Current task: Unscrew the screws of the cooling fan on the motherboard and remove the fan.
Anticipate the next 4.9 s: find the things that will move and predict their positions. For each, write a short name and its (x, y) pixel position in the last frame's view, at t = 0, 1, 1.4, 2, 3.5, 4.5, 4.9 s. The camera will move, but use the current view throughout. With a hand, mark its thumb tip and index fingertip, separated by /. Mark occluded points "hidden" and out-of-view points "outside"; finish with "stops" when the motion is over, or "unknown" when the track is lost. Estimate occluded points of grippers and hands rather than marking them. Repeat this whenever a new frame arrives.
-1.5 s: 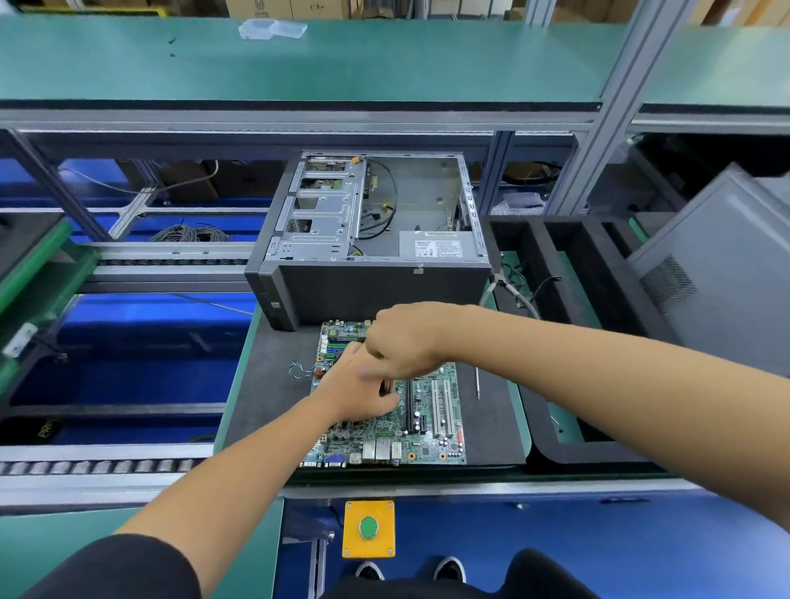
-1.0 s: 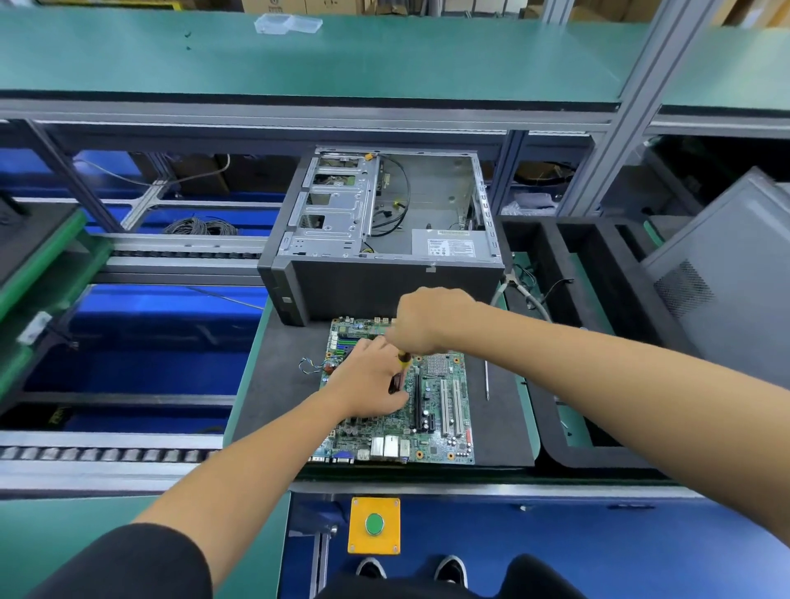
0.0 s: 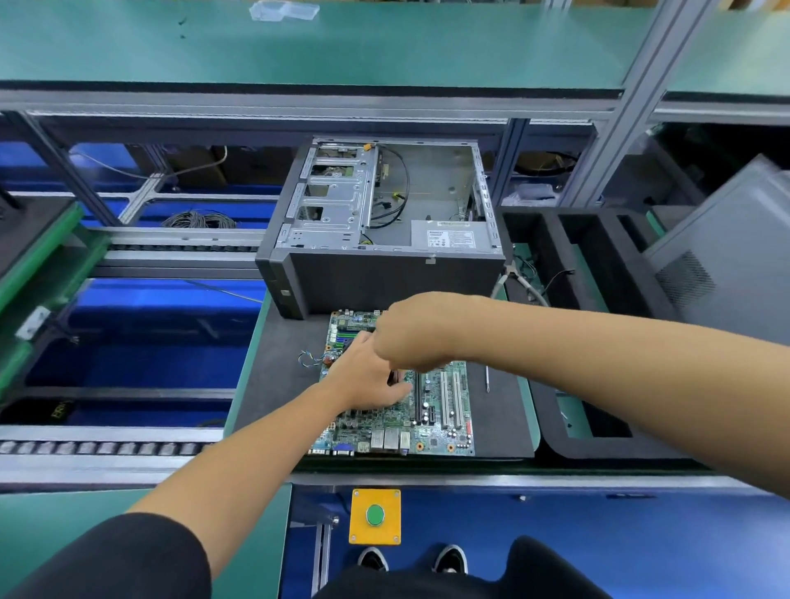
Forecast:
yellow and black screwdriver: (391, 344) (391, 344) hidden hidden (395, 360) hidden hidden
left hand: (406, 378)/(391, 379) (402, 378)/(392, 377) (405, 377)/(390, 374) (400, 378)/(383, 375) (384, 357)/(385, 356) (399, 367)/(394, 353) (397, 366)/(394, 350)
right hand: (398, 350)/(415, 348) (359, 352)/(390, 345) (404, 343)/(415, 345) (390, 344)/(397, 342) (394, 339)/(417, 351) (332, 309)/(345, 303) (331, 320)/(347, 307)

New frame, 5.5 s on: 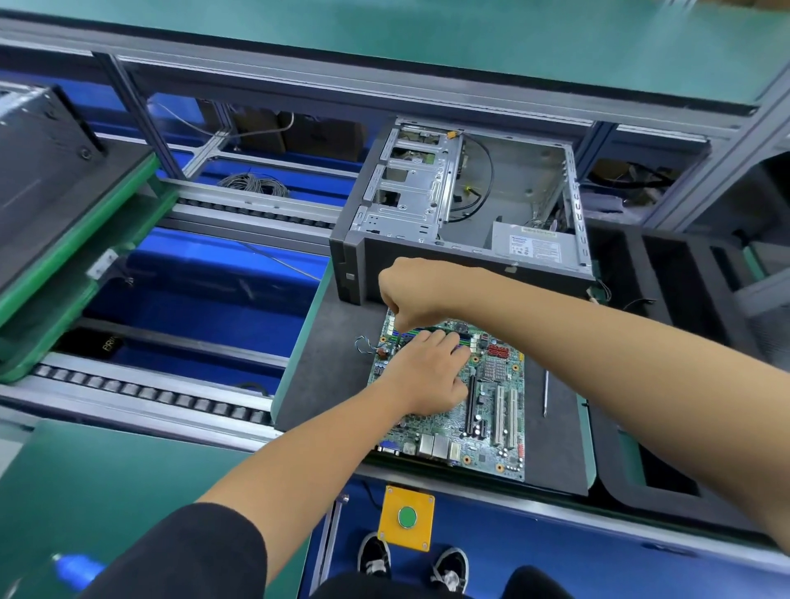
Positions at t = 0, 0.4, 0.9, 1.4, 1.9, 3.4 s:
right hand: (408, 317)/(416, 303) (400, 307)/(406, 308) (403, 291)/(427, 306) (395, 303)/(402, 296) (393, 293)/(419, 306) (416, 286)/(404, 291)

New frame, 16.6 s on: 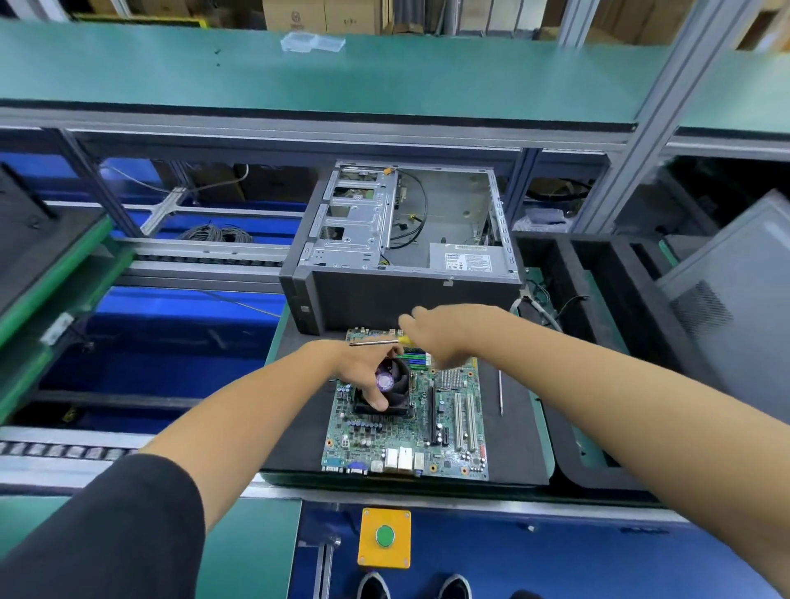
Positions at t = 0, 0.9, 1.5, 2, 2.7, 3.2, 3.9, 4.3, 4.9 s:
yellow and black screwdriver: (404, 340) (387, 380) (394, 369) (461, 355) (650, 330) (669, 295) (617, 286) (601, 285) (587, 293)
black cooling fan with heatsink: (384, 384) (373, 386) (381, 376) (447, 362) (620, 341) (644, 310) (606, 292) (601, 300) (611, 303)
left hand: (387, 407)/(399, 351) (357, 429)/(364, 357) (375, 417)/(375, 345) (447, 399)/(447, 338) (627, 357)/(614, 304) (644, 295)/(632, 287) (586, 280)/(579, 265) (574, 290)/(571, 282) (559, 294)/(567, 295)
right hand: (435, 349)/(415, 332) (384, 411)/(384, 360) (396, 403)/(397, 357) (464, 394)/(457, 345) (651, 361)/(664, 334) (654, 305)/(690, 308) (610, 282)/(637, 280) (599, 279)/(622, 279) (587, 287)/(601, 287)

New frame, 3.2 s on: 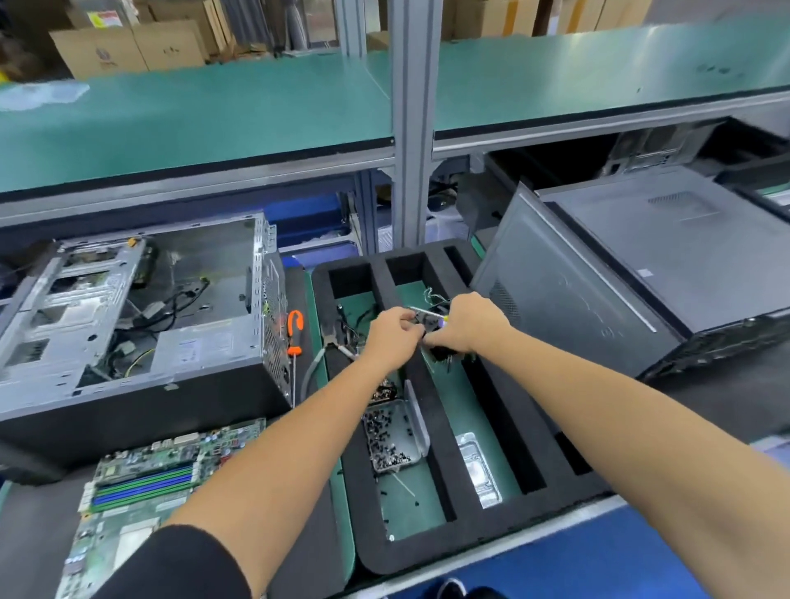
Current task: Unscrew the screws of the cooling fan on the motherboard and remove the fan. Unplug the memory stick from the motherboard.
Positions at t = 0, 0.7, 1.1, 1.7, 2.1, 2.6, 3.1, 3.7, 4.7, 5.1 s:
yellow and black screwdriver: (442, 319) (426, 304) (414, 305) (381, 328) (339, 416) (301, 460) (298, 447) stops
black cooling fan with heatsink: (436, 333) (423, 309) (422, 318) (432, 318) stops
left hand: (420, 325)/(414, 316) (384, 311)/(378, 295) (379, 323)/(377, 313) (344, 343)/(352, 341) (300, 406)/(303, 407) (127, 473)/(142, 474) (130, 496)/(141, 492) (118, 574)/(120, 529) (126, 572)/(139, 520) (124, 570)/(128, 532)
right hand: (427, 336)/(458, 332) (411, 305)/(442, 293) (405, 302)/(431, 294) (377, 324)/(386, 322) (319, 391)/(326, 387) (293, 438)/(300, 432) (224, 482)/(234, 489) (116, 589)/(125, 548) (131, 504)/(149, 498) (140, 503)/(137, 515)

